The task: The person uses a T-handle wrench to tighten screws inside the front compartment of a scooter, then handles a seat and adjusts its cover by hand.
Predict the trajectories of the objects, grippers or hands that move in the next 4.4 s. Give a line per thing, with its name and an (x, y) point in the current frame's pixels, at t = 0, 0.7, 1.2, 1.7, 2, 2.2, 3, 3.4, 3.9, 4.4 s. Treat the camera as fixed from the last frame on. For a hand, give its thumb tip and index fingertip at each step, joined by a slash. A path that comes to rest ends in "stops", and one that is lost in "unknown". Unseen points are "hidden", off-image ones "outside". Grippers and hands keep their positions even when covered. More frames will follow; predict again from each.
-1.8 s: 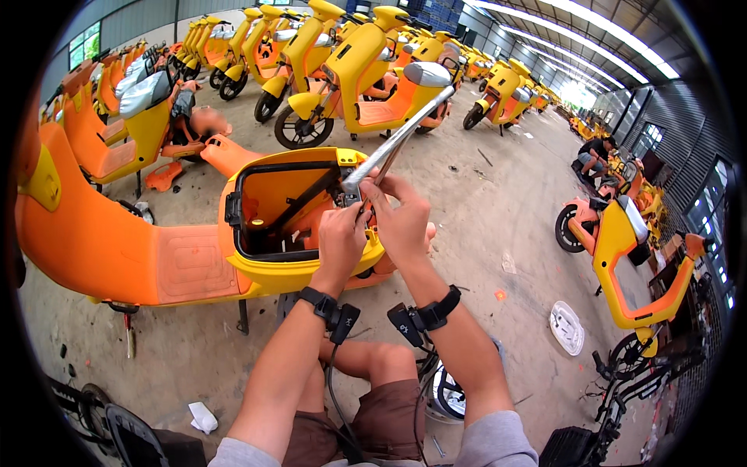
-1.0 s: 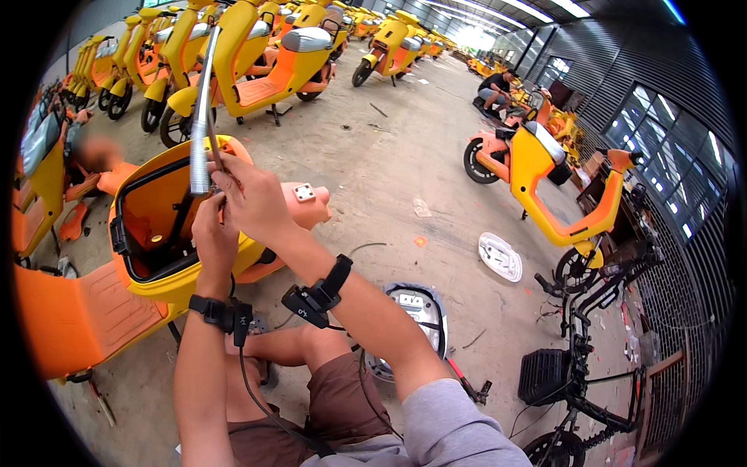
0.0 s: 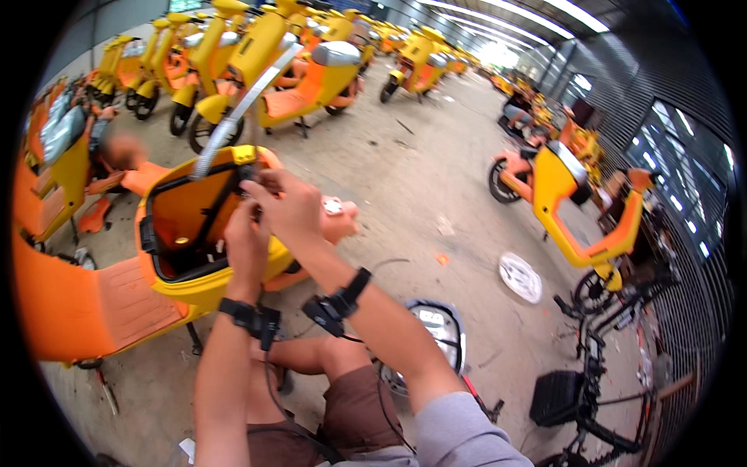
metal T-handle wrench: (253, 128) (310, 163) (307, 144) (295, 152) (288, 146) (291, 156) (286, 110) (281, 98) (289, 102) (359, 114)
left hand: (268, 214)/(262, 201) (278, 214)/(277, 202) (278, 212)/(276, 201) (278, 214)/(275, 205) (275, 214)/(272, 209) (276, 213)/(275, 209) (306, 122)/(327, 78) (323, 85)/(327, 58) (363, 78)/(327, 76) (366, 129)/(354, 112)
right hand: (251, 183)/(264, 174) (272, 193)/(271, 175) (271, 196)/(272, 183) (263, 198)/(270, 186) (267, 199)/(273, 187) (270, 204)/(270, 193) (269, 196)/(276, 191) (266, 185)/(273, 176) (364, 133)/(359, 116) (295, 74)/(264, 86)

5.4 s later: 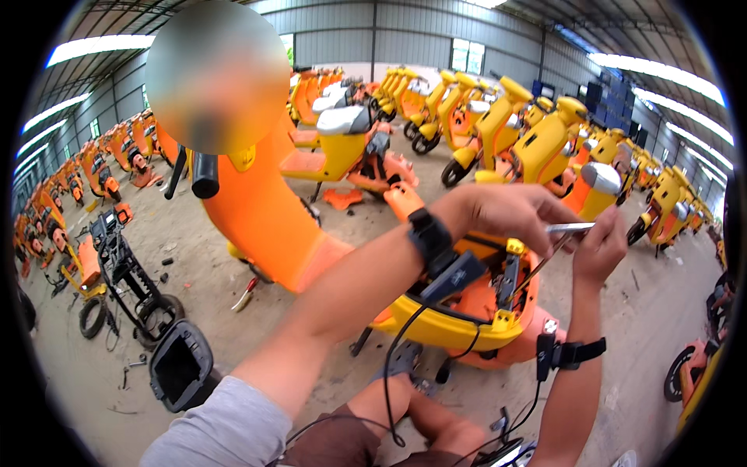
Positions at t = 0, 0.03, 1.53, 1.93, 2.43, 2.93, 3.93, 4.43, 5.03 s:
metal T-handle wrench: (560, 242) (563, 242) (551, 243) (558, 235) (559, 221) (540, 242) (559, 233) (571, 226) (570, 242)
left hand: (549, 255)/(584, 232) (553, 254)/(583, 234) (579, 192)/(576, 182) (587, 192)/(595, 170) (566, 206)/(562, 157) (556, 195)/(552, 148) (458, 293)/(442, 302) (453, 290)/(435, 297) (449, 293)/(433, 298)
right hand: (612, 206)/(599, 222) (613, 203)/(601, 220) (590, 199)/(593, 185) (582, 199)/(580, 177) (572, 203)/(557, 190) (559, 242)/(550, 173) (576, 237)/(593, 232) (577, 216)/(558, 214) (589, 207)/(575, 204)

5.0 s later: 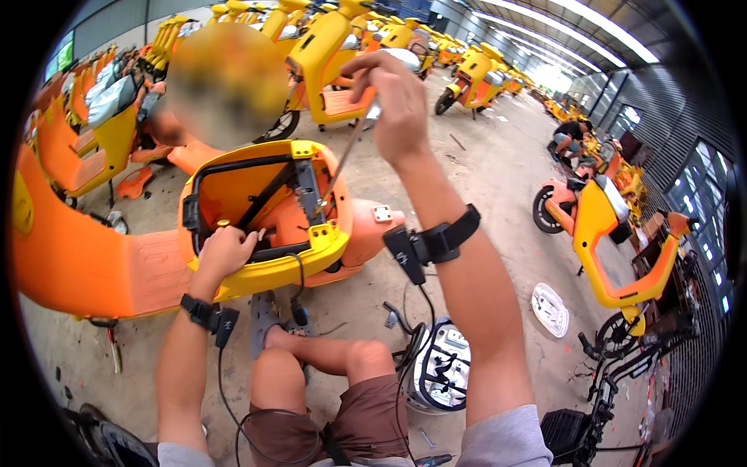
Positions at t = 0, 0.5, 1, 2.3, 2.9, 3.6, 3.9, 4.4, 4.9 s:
metal T-handle wrench: (360, 128) (351, 134) (345, 145) (400, 138) (386, 119) (375, 112) (334, 100) (326, 87) (340, 89)
right hand: (374, 81)/(355, 82) (348, 69)/(359, 70) (323, 63)/(352, 70) (436, 88)/(437, 112) (408, 64)/(421, 82) (385, 56)/(407, 69) (324, 46)/(338, 44) (313, 35)/(315, 42) (367, 29)/(388, 11)

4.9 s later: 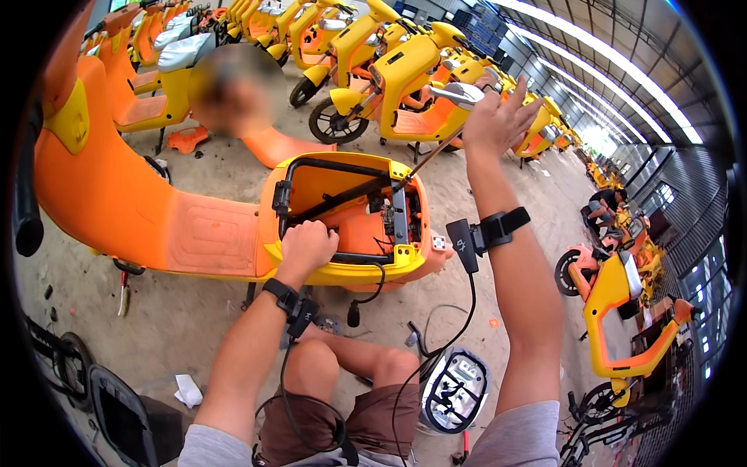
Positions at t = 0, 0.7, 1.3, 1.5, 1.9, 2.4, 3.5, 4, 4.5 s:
right hand: (494, 91)/(511, 78) (479, 97)/(473, 108) (488, 95)/(493, 76) (463, 95)/(470, 81) (471, 90)/(471, 110) (503, 101)/(508, 81) (489, 91)/(505, 114) (507, 92)/(483, 102) (478, 101)/(462, 98)

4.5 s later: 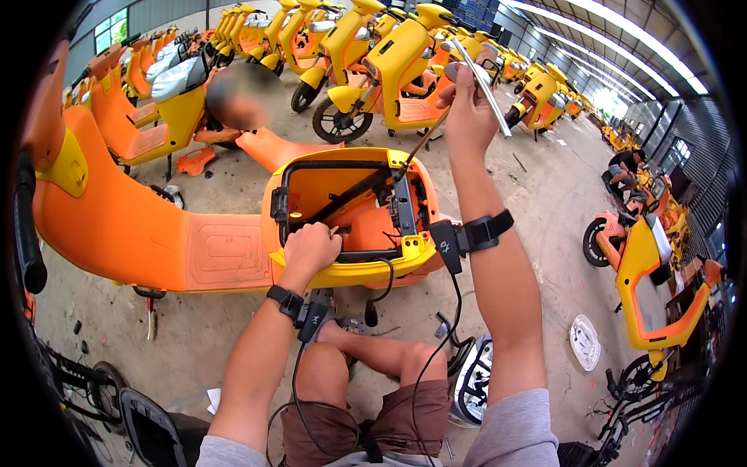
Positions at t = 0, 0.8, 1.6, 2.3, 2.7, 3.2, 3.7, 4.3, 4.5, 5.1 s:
left hand: (334, 236)/(325, 242) (336, 234)/(327, 241) (338, 233)/(327, 242) (337, 232)/(328, 240) (337, 232)/(328, 239) (338, 232)/(327, 240) (405, 148)/(410, 112) (487, 100)/(481, 92) (474, 101)/(497, 86) (476, 96)/(488, 82)
right hand: (463, 70)/(449, 71) (438, 100)/(435, 90) (423, 124)/(426, 124) (423, 125)/(434, 116) (424, 127)/(428, 124) (422, 131)/(422, 129) (423, 133)/(422, 132) (431, 171)/(439, 161) (415, 195)/(431, 184) (418, 195)/(431, 185)

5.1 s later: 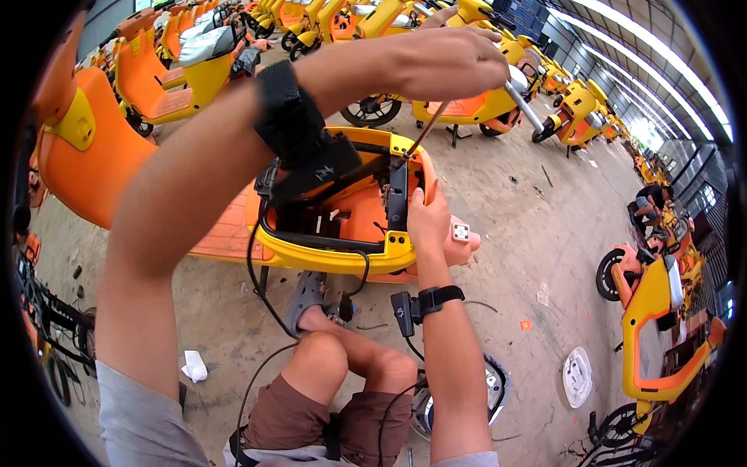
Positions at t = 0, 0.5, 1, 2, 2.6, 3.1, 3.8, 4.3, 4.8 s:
metal T-handle wrench: (446, 103) (422, 72) (422, 87) (450, 85) (446, 71) (434, 74) (436, 73) (438, 89) (440, 81)
left hand: (486, 79)/(505, 67) (455, 39)/(425, 21) (464, 39)/(464, 34) (479, 56)/(463, 52) (453, 39)/(454, 34) (463, 35)/(445, 24) (471, 66)/(460, 33) (502, 78)/(481, 61) (507, 81)/(485, 48)

